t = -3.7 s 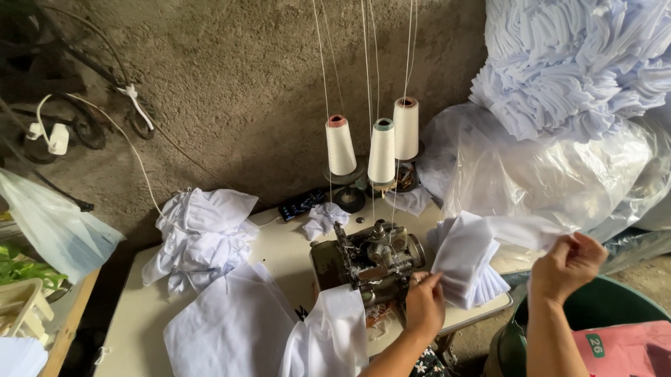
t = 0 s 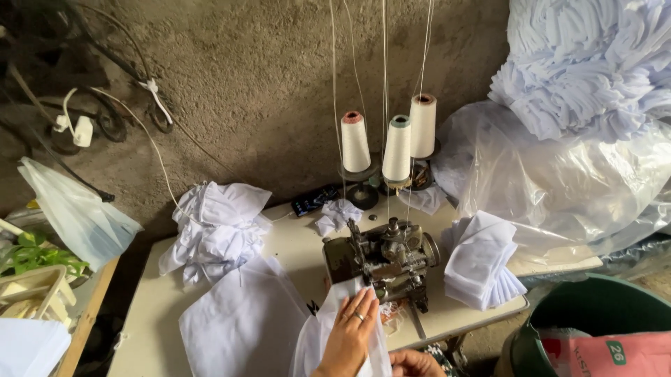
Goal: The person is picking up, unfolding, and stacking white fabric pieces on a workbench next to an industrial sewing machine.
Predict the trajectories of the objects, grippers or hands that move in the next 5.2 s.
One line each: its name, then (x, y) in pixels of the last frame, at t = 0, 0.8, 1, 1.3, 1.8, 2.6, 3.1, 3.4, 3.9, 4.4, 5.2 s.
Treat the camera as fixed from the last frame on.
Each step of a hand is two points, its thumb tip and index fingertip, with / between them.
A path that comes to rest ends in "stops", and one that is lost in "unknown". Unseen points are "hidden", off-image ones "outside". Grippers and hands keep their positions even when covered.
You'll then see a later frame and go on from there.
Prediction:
white fabric piece: (333, 333) (336, 309) (336, 309) (335, 309) (335, 305) (328, 306) (327, 309) (325, 313) (319, 338) (365, 337) hidden
left hand: (358, 320)/(377, 297) (378, 327)/(379, 303) (377, 321)/(377, 296) (370, 318)/(376, 294) (376, 323)/(379, 303) (372, 303)/(375, 297) (374, 298)/(376, 292) (367, 284)/(365, 282) (346, 308)/(348, 296) (384, 365)/(374, 315) outside/(330, 368)
right hand: (388, 376)/(379, 360) (388, 316)/(377, 305) (387, 314)/(375, 307) (389, 313)/(376, 303) (388, 309)/(378, 301) (388, 310)/(377, 304) (407, 314)/(396, 313) (399, 332)/(390, 325) (351, 375)/(350, 341) unknown

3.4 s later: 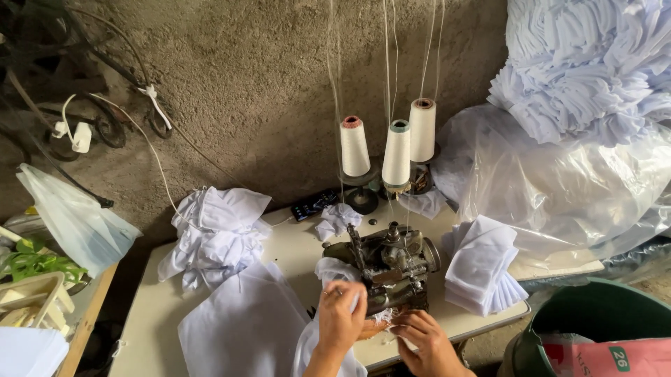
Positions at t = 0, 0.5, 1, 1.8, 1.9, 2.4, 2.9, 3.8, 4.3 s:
white fabric piece: (323, 319) (317, 345) (362, 344) hidden hidden hidden hidden hidden hidden
white fabric panel: (241, 325) (241, 325) (241, 325) (241, 325) (241, 325) (241, 325) (241, 325) (232, 375) (240, 366)
left hand: (365, 290)/(363, 288) (344, 314)/(346, 302) (381, 372)/(371, 321) outside/(328, 375) outside outside outside outside outside
right hand: (397, 339)/(388, 331) outside/(348, 347) unknown

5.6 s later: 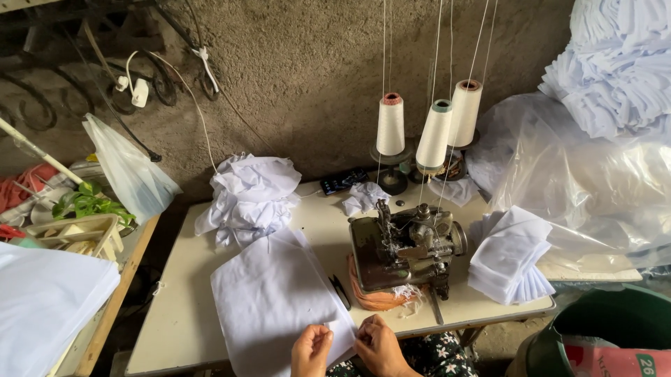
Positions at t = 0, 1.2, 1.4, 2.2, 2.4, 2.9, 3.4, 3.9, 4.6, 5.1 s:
white fabric panel: (279, 306) (282, 274) (330, 326) (354, 311) (354, 311) (372, 307) (375, 307) (373, 300) (352, 279) (361, 318)
left hand: (331, 334)/(330, 336) (315, 286)/(319, 287) (315, 297)/(319, 294) (407, 302)/(394, 270) (415, 296)/(397, 268) (390, 276)/(388, 258) (377, 251)/(379, 229) (366, 226)/(365, 216) (323, 222)/(325, 227) (317, 313)/(317, 308)
right hand: (356, 341)/(359, 339) (353, 323)/(354, 272) (343, 343)/(351, 332) (392, 342)/(381, 334) (397, 340)/(386, 332) (397, 336)/(387, 325) (397, 331)/(386, 322) (397, 325)/(385, 314) (365, 290)/(367, 296) (404, 301)/(398, 303)

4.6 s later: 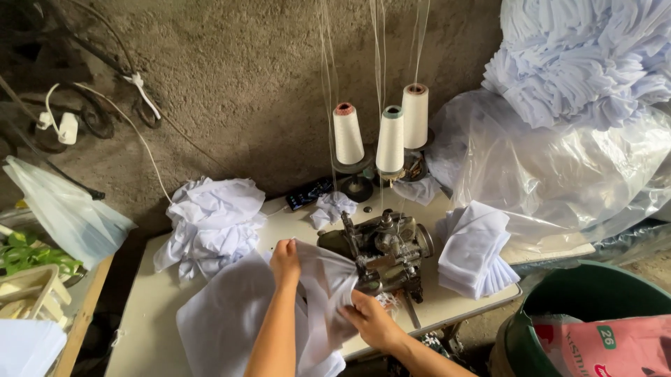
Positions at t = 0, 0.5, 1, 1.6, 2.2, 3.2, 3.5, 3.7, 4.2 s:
white fabric panel: (327, 298) (341, 339) (328, 340) (324, 333) (314, 337) (345, 332) (348, 321) (349, 314) (330, 304)
left hand: (291, 242)/(294, 246) (295, 340)/(295, 334) (279, 310)/(281, 309) (266, 323)/(261, 310) (384, 313)/(367, 283) (342, 269)/(338, 241) (329, 254)/(329, 232) (324, 234)/(326, 243) (296, 232)/(300, 236)
right hand: (340, 311)/(342, 317) (381, 315)/(376, 318) unknown

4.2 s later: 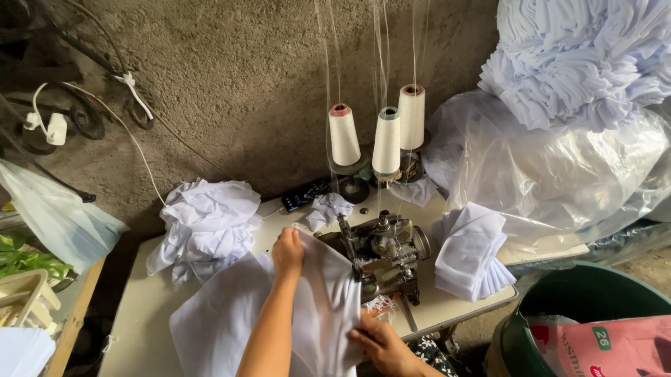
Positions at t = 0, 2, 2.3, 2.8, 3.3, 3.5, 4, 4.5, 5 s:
white fabric panel: (327, 304) (368, 350) (318, 353) (332, 330) (340, 324) (329, 312) (330, 312) (340, 315) (341, 311)
right hand: (351, 334)/(343, 336) (372, 321)/(372, 313) outside/(341, 359) (369, 308)/(380, 323) (368, 320)/(366, 321) (367, 328)/(365, 328) (364, 339)/(359, 335) (359, 334)/(358, 335) (360, 333)/(364, 338)

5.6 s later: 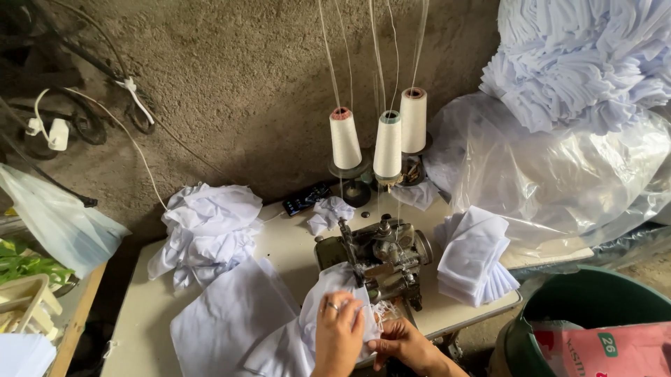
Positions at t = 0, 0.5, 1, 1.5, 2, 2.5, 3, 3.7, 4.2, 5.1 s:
white fabric panel: (317, 327) (315, 326) (315, 330) (315, 328) (315, 329) (316, 328) (316, 328) (321, 325) (350, 336) outside
left hand: (360, 309)/(359, 305) (364, 308)/(367, 294) (368, 305)/(365, 292) (368, 307)/(367, 296) (367, 309)/(366, 293) (362, 307)/(363, 296) (369, 313)/(356, 298) (345, 278)/(340, 254) (360, 322)/(354, 314) unknown
right hand: (367, 344)/(366, 350) (366, 346)/(358, 342) (366, 345)/(356, 333) (367, 342)/(363, 343) (366, 344)/(365, 351) (367, 341)/(368, 348) (368, 340)/(371, 346) (356, 330)/(345, 326) (380, 311)/(379, 324) (357, 346)/(355, 337)

